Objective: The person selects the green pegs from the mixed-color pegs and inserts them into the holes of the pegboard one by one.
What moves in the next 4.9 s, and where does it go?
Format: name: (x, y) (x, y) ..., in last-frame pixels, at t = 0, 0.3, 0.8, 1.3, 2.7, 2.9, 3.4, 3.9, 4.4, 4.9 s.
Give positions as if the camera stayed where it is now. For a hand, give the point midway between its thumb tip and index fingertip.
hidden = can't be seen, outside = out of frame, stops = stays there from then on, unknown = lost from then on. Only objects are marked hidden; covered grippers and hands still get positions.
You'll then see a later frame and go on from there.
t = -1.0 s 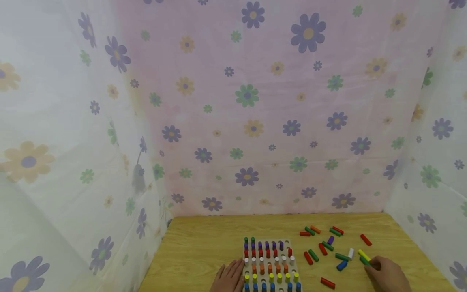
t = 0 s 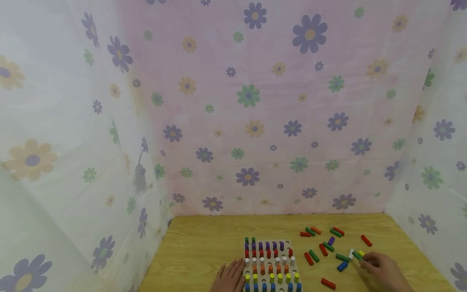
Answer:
green wooden peg: (358, 255) (347, 252) (329, 249) (311, 245) (275, 239) (272, 237) (266, 235) (263, 237) stops
right hand: (354, 262) (344, 255) (326, 249) (307, 244) (270, 239) (266, 237) (261, 231) (257, 232) (256, 233) (255, 236)

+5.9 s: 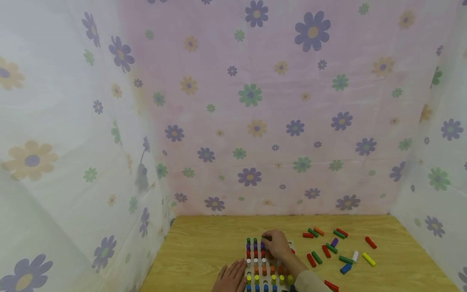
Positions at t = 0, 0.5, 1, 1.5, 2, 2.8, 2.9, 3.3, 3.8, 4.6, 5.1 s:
right hand: (256, 238) (255, 239) (257, 238) (271, 239) (293, 240) (330, 234) (332, 234) (335, 235) (337, 237) (337, 239) (337, 241)

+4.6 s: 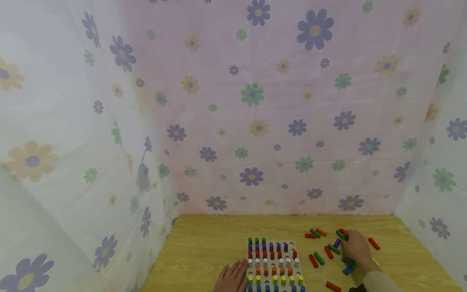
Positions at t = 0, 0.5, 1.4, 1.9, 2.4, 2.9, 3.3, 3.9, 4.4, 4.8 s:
green wooden peg: (341, 235) (342, 235) (348, 231) (339, 232) (330, 235) (318, 238) (306, 241) (292, 242) (280, 238) (275, 236)
right hand: (339, 240) (340, 242) (345, 235) (337, 233) (326, 234) (314, 237) (301, 240) (288, 239) (275, 236) (269, 234)

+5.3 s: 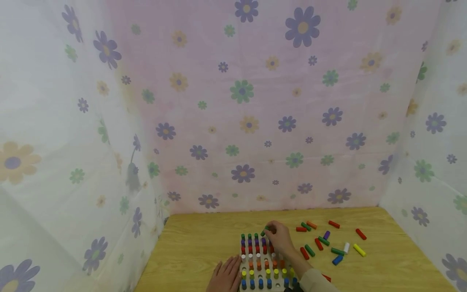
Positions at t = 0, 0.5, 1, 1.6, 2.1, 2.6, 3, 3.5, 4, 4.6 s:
right hand: (259, 230) (259, 232) (259, 233) (257, 233) (258, 233) (257, 234) (256, 234) (256, 235) (260, 231) (281, 228)

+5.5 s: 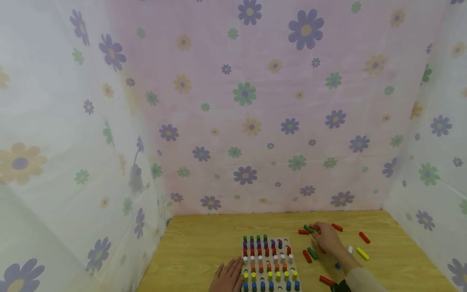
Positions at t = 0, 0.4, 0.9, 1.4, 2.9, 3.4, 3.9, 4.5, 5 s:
green wooden peg: (309, 229) (309, 229) (308, 229) (308, 229) (311, 227) (308, 231) (300, 231) (289, 234) (283, 236)
right hand: (307, 230) (308, 233) (308, 235) (307, 235) (309, 233) (306, 233) (298, 231) (286, 232) (278, 233)

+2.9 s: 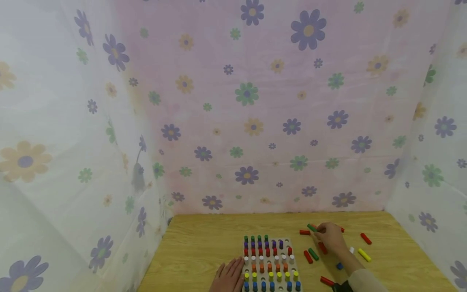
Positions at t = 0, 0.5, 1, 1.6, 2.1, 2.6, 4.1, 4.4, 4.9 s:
green wooden peg: (312, 228) (309, 231) (301, 232) (290, 235) (284, 236) (279, 236) (274, 237) stops
right hand: (310, 233) (307, 234) (300, 231) (287, 233) (279, 233) (274, 233) (268, 236) (268, 236) (271, 234)

